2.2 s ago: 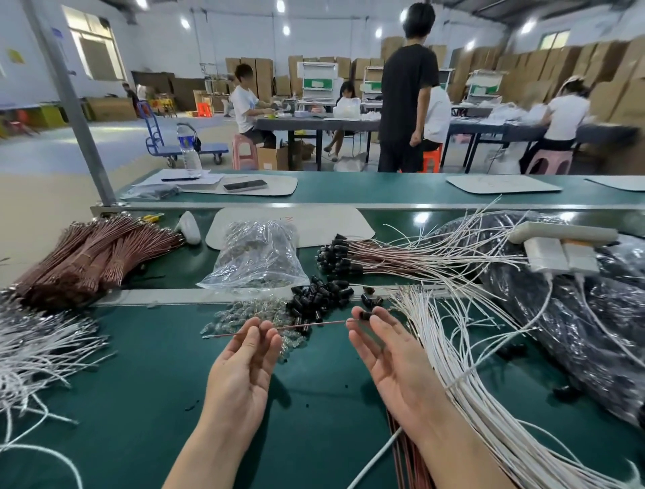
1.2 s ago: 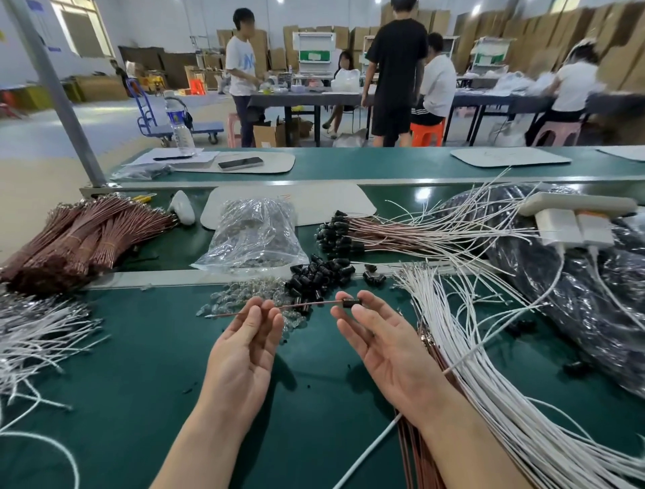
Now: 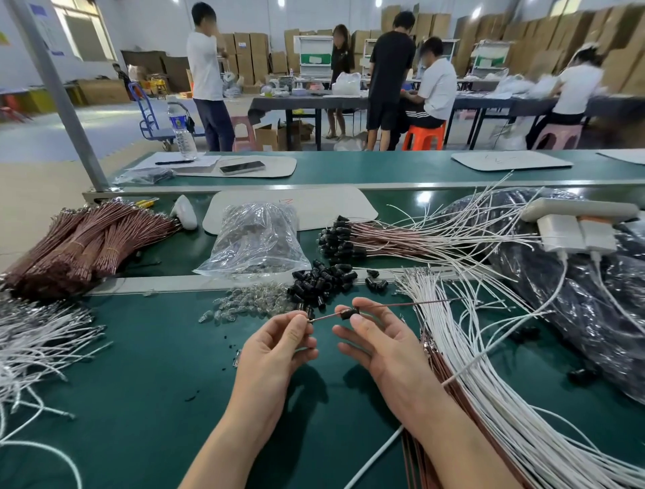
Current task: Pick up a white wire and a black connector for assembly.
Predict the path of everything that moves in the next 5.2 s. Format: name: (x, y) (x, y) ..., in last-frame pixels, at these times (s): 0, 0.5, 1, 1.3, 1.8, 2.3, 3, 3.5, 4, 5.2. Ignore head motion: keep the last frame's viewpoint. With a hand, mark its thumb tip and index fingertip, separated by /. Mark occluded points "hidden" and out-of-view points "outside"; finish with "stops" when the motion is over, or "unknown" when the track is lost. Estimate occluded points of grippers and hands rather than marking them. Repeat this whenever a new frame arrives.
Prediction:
black connector socket: (349, 314) (361, 305) (477, 296) (483, 297) (477, 295) (407, 291) (375, 305) (394, 298) (378, 304) (370, 307)
brown wire: (383, 305) (418, 293) (534, 315) (550, 319) (546, 313) (473, 294) (436, 297) (452, 298) (436, 307) (430, 310)
white wire: hidden hidden hidden hidden (438, 308) (305, 299) (277, 325) (234, 345) (213, 342) (214, 343)
left hand: (303, 320)/(309, 317) (316, 327)/(322, 319) (409, 304)/(414, 313) (436, 308)/(426, 314) (432, 267)/(428, 280) (213, 306)/(218, 302) (308, 300)/(316, 299) (304, 315)/(305, 300) (290, 308)/(294, 301) (293, 309)/(298, 304)
right hand: (351, 318)/(351, 301) (363, 304)/(363, 292) (493, 293)/(491, 291) (499, 296)/(497, 293) (492, 291)/(489, 286) (412, 295)/(409, 282) (382, 308)/(377, 295) (396, 305)/(394, 286) (387, 308)/(377, 293) (378, 312)/(368, 296)

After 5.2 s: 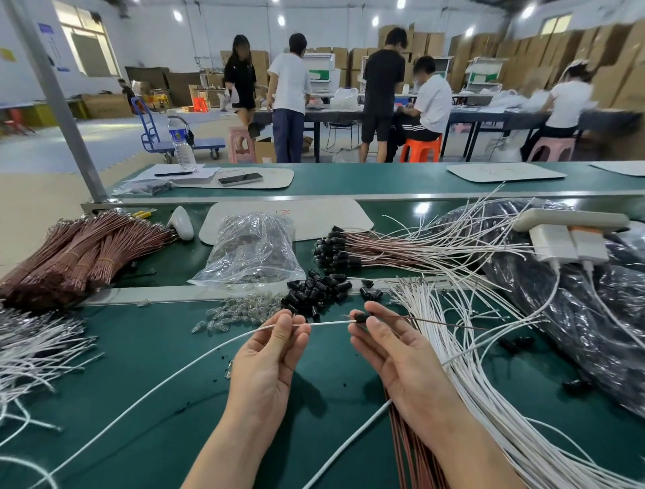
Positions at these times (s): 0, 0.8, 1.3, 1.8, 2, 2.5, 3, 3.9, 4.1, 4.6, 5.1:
black connector socket: (363, 318) (342, 330) (326, 327) (299, 315) (290, 315) (275, 313) (307, 320) (368, 332) (379, 328) (373, 331) (367, 333)
brown wire: (423, 321) (407, 322) (398, 325) (371, 302) (360, 301) (345, 296) (374, 313) (421, 325) (423, 328) (417, 328) (415, 329)
white wire: (205, 355) (231, 357) (237, 352) (318, 313) (344, 305) (360, 299) (376, 314) (409, 318) (419, 323) (412, 325) (411, 325)
left hand: (286, 320)/(291, 315) (332, 336)/(336, 327) (315, 324)/(317, 323) (286, 318)/(287, 315) (278, 316)/(281, 314) (263, 315)/(265, 313) (294, 319)/(297, 318) (339, 340)/(344, 335) (329, 335)/(333, 331) (331, 341)/(338, 347) (324, 337)/(338, 350)
right hand: (371, 323)/(362, 306) (352, 329)/(338, 313) (352, 332)/(344, 311) (422, 303)/(422, 285) (450, 297)/(451, 283) (464, 302)/(486, 298) (340, 336)/(327, 327) (346, 332)/(355, 326) (357, 325)/(367, 319) (352, 330)/(362, 325) (345, 334)/(356, 321)

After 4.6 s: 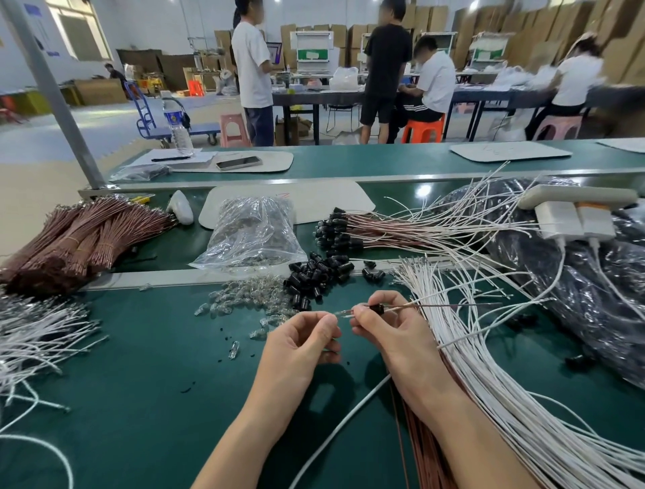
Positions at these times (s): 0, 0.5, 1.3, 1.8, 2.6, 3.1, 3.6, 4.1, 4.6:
black connector socket: (376, 309) (370, 311) (370, 306) (372, 303) (366, 308) (365, 306) (365, 306) (378, 300) (381, 295)
brown wire: (420, 305) (418, 306) (411, 284) (404, 278) (395, 281) (393, 280) (392, 281) (405, 279) (407, 276)
white wire: (415, 301) (414, 302) (411, 286) (404, 281) (396, 284) (394, 282) (393, 284) (406, 281) (407, 279)
left hand: (334, 318)/(341, 324) (327, 316)/(341, 328) (334, 319)/(345, 324) (337, 323)/(346, 328) (340, 323)/(346, 326) (342, 320)/(350, 328) (339, 321)/(346, 324) (294, 318)/(288, 312) (300, 325)/(300, 318)
right hand: (355, 308)/(364, 302) (347, 311)/(359, 300) (344, 314)/(355, 296) (345, 309)/(357, 296) (344, 310)/(342, 322) (345, 310)/(340, 321) (343, 316)/(337, 315) (356, 304)/(349, 314) (360, 301)/(351, 307)

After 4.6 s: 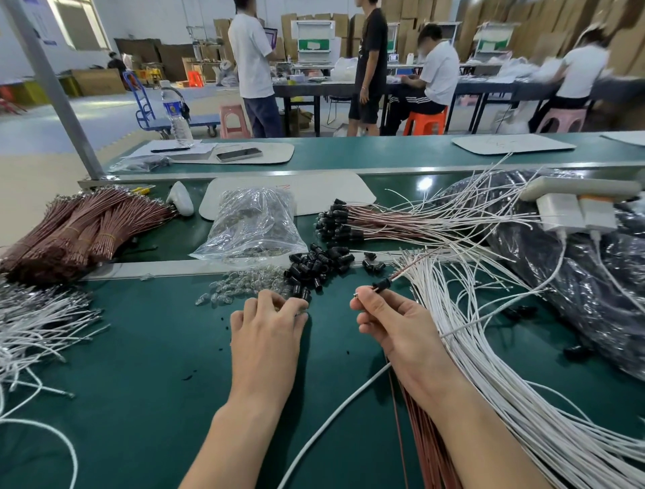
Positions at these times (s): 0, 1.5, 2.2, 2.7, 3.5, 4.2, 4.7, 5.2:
black connector socket: (381, 285) (381, 289) (377, 292) (376, 292) (376, 294) (373, 295) (367, 295) (367, 293)
brown wire: (407, 267) (413, 275) (410, 281) (409, 281) (409, 282) (409, 282) (403, 282) (400, 277)
small clear bulb: hidden (351, 300) (347, 301) (346, 301) (346, 302) (345, 303) (337, 308) (339, 307)
left hand: (300, 315)/(300, 309) (343, 304)/(346, 294) (340, 306)/(343, 308) (335, 310)/(340, 313) (337, 311)/(342, 319) (346, 314)/(346, 301) (341, 314)/(338, 305) (343, 315)/(338, 309)
right hand: (359, 291)/(351, 298) (360, 290)/(347, 297) (356, 294)/(342, 299) (356, 294)/(340, 300) (356, 296)/(344, 299) (353, 298)/(337, 301) (349, 299)/(333, 302) (351, 296)/(339, 302)

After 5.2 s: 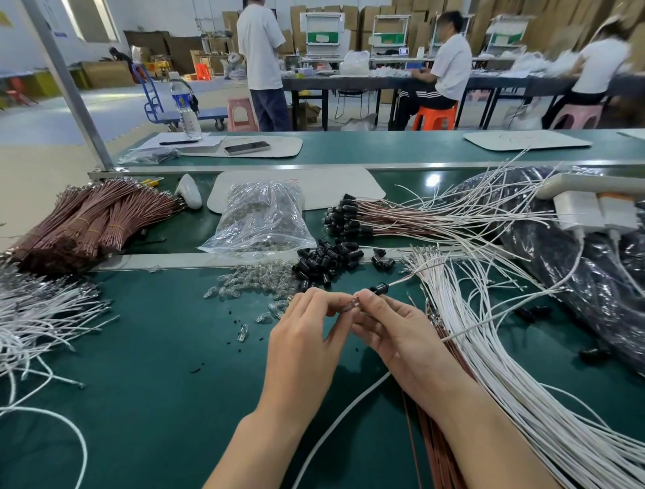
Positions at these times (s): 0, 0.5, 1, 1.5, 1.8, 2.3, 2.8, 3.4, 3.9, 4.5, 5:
black connector socket: (379, 289) (378, 291) (379, 292) (368, 287) (365, 289) (360, 296) (353, 299) (338, 300) (326, 303) (323, 306) (321, 309)
brown wire: (413, 274) (413, 275) (414, 275) (404, 271) (404, 272) (402, 277) (400, 275) (410, 304) (412, 306) (406, 307) (404, 307)
white wire: (413, 272) (413, 273) (413, 274) (405, 273) (405, 274) (404, 279) (404, 277) (410, 290) (409, 292) (407, 296) (406, 297)
small clear bulb: (350, 303) (351, 304) (349, 304) (336, 303) (338, 304) (341, 307) (335, 304) (327, 301) (316, 302) hidden hidden
left hand: (353, 311)/(349, 306) (352, 311)/(349, 305) (357, 316)/(350, 300) (345, 303)/(342, 303) (348, 305)/(344, 304) (350, 310)/(349, 304) (346, 311)/(346, 303) (354, 303)/(342, 299) (346, 299)/(326, 297) (339, 300)/(320, 326) (336, 301)/(325, 331)
right hand: (362, 292)/(350, 298) (361, 293)/(344, 299) (361, 292)/(346, 301) (387, 277)/(356, 289) (371, 287)/(353, 282) (369, 283)/(344, 284) (364, 286)/(339, 284) (362, 298)/(359, 291) (357, 304)/(351, 300) stops

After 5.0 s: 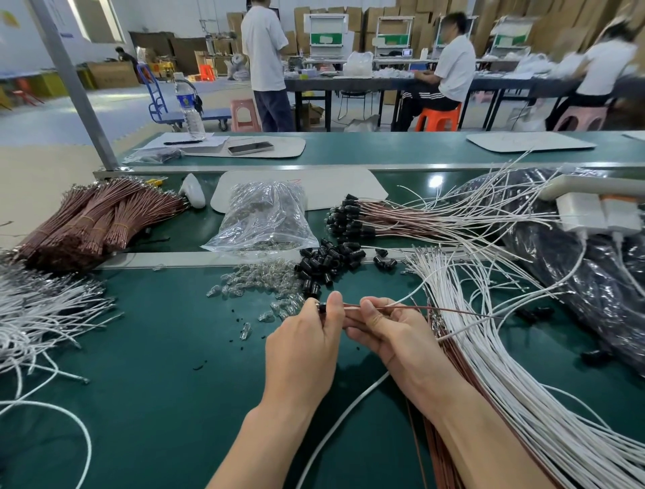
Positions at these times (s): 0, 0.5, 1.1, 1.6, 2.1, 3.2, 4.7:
black connector socket: (322, 308) (337, 301) (327, 309) (324, 307) (323, 303) (319, 303) (249, 293)
brown wire: (405, 307) (412, 309) (412, 308) (412, 309) (413, 305) (410, 306) (337, 286)
white wire: (407, 296) (412, 292) (412, 294) (413, 294) (413, 289) (408, 289) (337, 288)
left hand: (337, 300)/(326, 329) (352, 310)/(348, 307) (341, 301)/(328, 327) (340, 300)/(330, 324) (338, 290)/(336, 314) (330, 295)/(329, 324) (254, 270)/(268, 302)
right hand: (362, 302)/(352, 301) (351, 300)/(335, 312) (348, 304)/(337, 320) (348, 304)/(335, 314) (347, 301)/(333, 307) (342, 306)/(328, 312) (365, 294)/(353, 286)

